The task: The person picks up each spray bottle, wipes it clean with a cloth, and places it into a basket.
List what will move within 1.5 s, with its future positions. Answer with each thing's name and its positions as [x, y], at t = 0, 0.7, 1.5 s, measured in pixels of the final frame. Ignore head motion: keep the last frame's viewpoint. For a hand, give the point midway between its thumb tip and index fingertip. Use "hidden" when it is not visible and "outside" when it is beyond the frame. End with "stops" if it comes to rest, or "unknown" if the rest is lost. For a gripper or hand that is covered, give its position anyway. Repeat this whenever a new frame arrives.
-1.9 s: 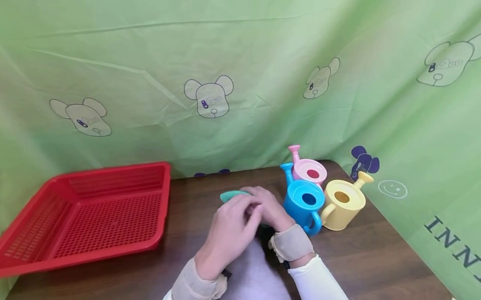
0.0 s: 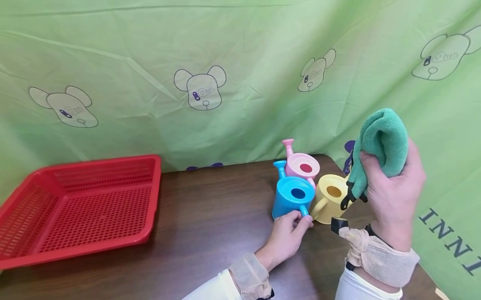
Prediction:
blue watering can: [292, 200] [259, 185] hidden
green cloth: [380, 148] [370, 146] hidden
left hand: [317, 221] [250, 183] unknown
right hand: [381, 142] [371, 141] unknown

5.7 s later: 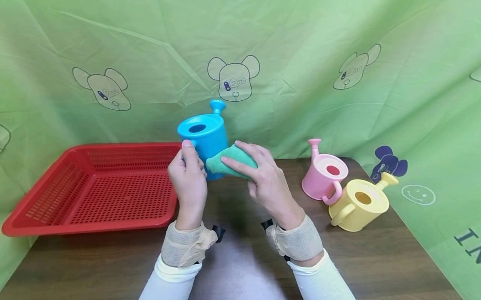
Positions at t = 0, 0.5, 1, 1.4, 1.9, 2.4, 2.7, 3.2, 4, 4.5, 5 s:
blue watering can: [205, 144] [197, 140] [213, 149] [221, 153] [214, 149] [203, 145] [203, 144] [216, 150] [201, 143] [191, 139] [197, 141]
green cloth: [232, 162] [228, 166] [262, 144] [260, 145] [250, 150] [241, 156] [243, 157] [262, 145] [245, 154] [236, 165] [261, 147]
left hand: [198, 154] [187, 153] [195, 157] [202, 159] [194, 156] [186, 156] [183, 156] [192, 157] [176, 156] [167, 156] [172, 156]
right hand: [245, 167] [242, 170] [273, 149] [269, 149] [259, 154] [253, 162] [255, 162] [271, 148] [255, 160] [248, 170] [271, 151]

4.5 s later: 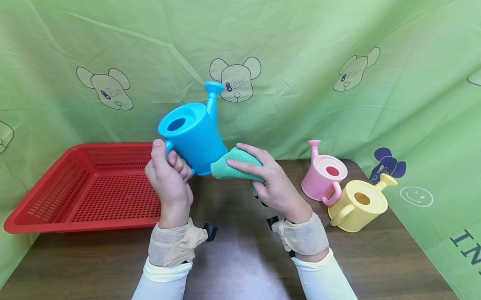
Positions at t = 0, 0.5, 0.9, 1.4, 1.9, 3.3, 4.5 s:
blue watering can: [193, 138] [199, 140] [222, 152] [224, 151] [215, 147] [228, 152] [221, 147]
green cloth: [237, 164] [262, 147] [272, 143] [265, 145] [258, 149] [280, 140] [264, 146]
left hand: [169, 154] [175, 155] [194, 157] [199, 159] [186, 158] [202, 160] [195, 159]
right hand: [249, 169] [272, 151] [281, 143] [272, 146] [265, 150] [290, 136] [272, 144]

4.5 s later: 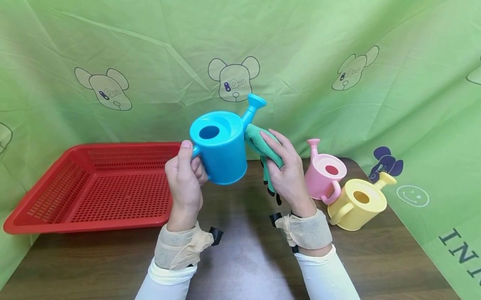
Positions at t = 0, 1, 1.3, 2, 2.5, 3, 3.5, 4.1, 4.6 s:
blue watering can: [220, 148] [205, 141] [198, 139] [203, 141] [206, 143] [222, 150] [223, 150] [215, 146] [225, 153]
green cloth: [263, 146] [253, 155] [251, 154] [243, 162] [253, 151] [271, 141] [278, 139] [282, 140] [288, 138]
left hand: [194, 159] [175, 156] [169, 156] unknown
right hand: [271, 144] [260, 154] [259, 156] [250, 164] [263, 151] [279, 139] [288, 135] [289, 135] [295, 130]

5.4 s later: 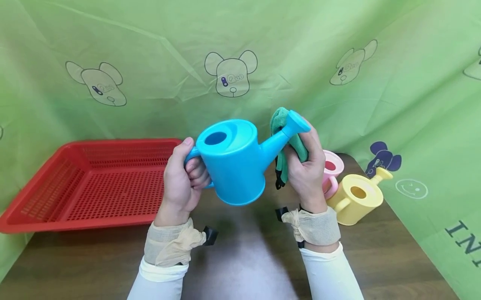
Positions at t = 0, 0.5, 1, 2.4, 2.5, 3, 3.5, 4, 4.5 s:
blue watering can: [232, 161] [231, 161] hidden [199, 140] [198, 139] [206, 143] [213, 148] [214, 150] [219, 155]
green cloth: [287, 140] [287, 141] [286, 142] [260, 149] [258, 150] [261, 147] [294, 132] stops
right hand: [295, 130] [297, 130] [293, 133] [268, 149] [267, 150] [269, 146] [302, 128] stops

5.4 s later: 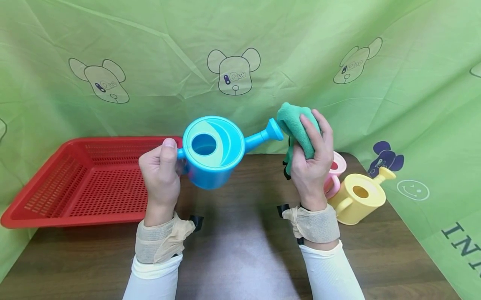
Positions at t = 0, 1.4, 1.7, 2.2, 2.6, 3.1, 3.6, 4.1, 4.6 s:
blue watering can: [213, 152] [209, 143] [200, 140] [181, 131] [178, 130] [194, 133] [197, 134] [195, 136] [184, 135]
green cloth: [298, 130] [261, 144] [254, 147] [246, 150] [237, 152] [248, 147] [255, 146] [253, 147] [241, 152]
left hand: [178, 157] [176, 152] [167, 152] [145, 149] [151, 151] [173, 155] [178, 159] [175, 162] [167, 162]
right hand: [305, 127] [269, 144] [262, 147] [256, 153] [248, 156] [257, 150] [262, 146] [261, 150] [249, 155]

